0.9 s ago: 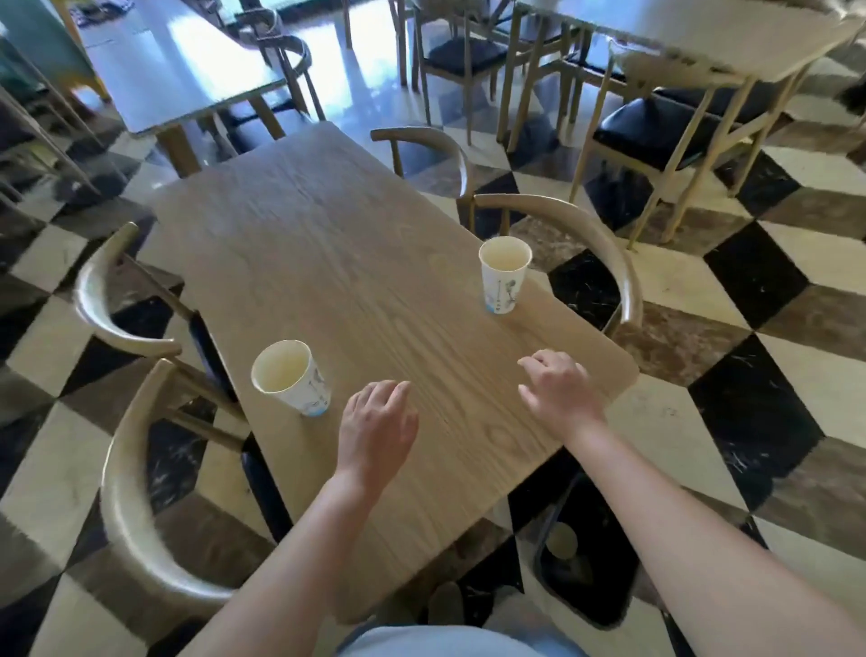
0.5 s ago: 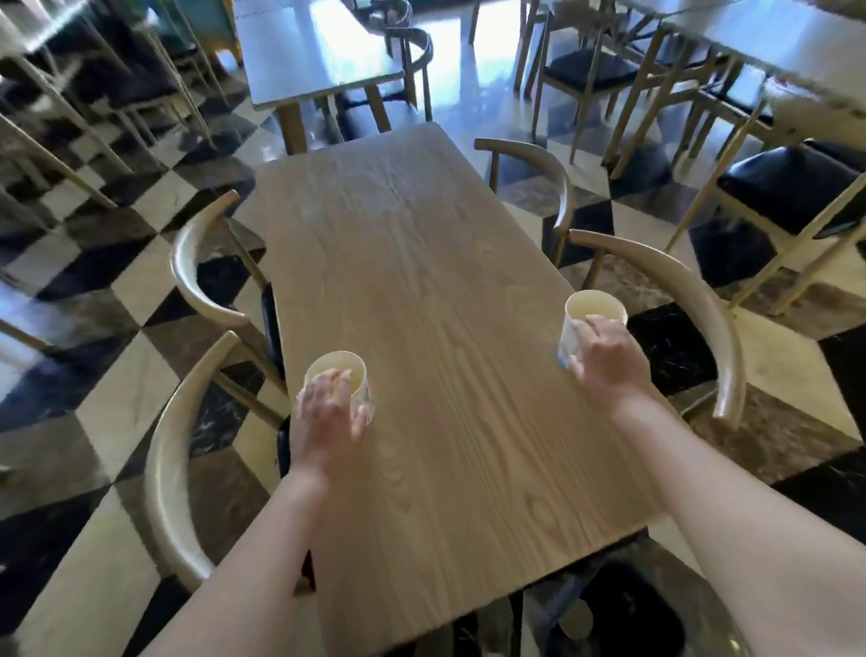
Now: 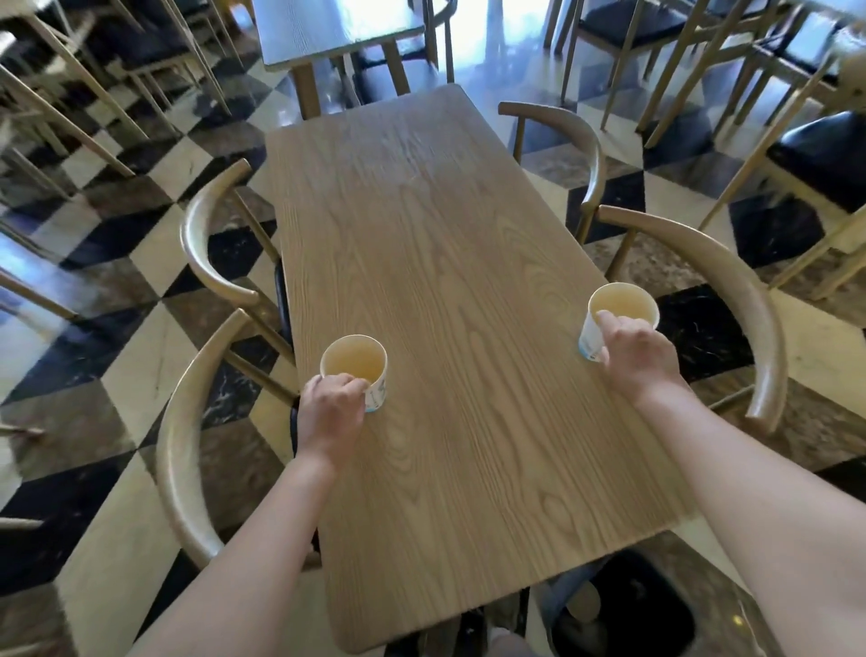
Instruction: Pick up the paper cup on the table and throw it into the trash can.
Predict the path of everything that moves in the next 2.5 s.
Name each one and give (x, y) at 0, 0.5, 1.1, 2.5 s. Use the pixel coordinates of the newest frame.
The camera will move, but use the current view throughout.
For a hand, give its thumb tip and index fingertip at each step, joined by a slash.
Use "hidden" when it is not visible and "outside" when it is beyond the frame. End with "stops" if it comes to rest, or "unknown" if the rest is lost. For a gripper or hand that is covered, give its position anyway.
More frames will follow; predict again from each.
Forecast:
white printed paper cup: (356, 373) (461, 396) (730, 653) (620, 611)
white printed paper cup: (616, 320) (630, 378) outside outside
left hand: (352, 406)/(357, 404) (451, 423)/(453, 433) outside (621, 620)/(621, 617)
right hand: (615, 346)/(609, 325) (628, 414)/(635, 415) outside outside

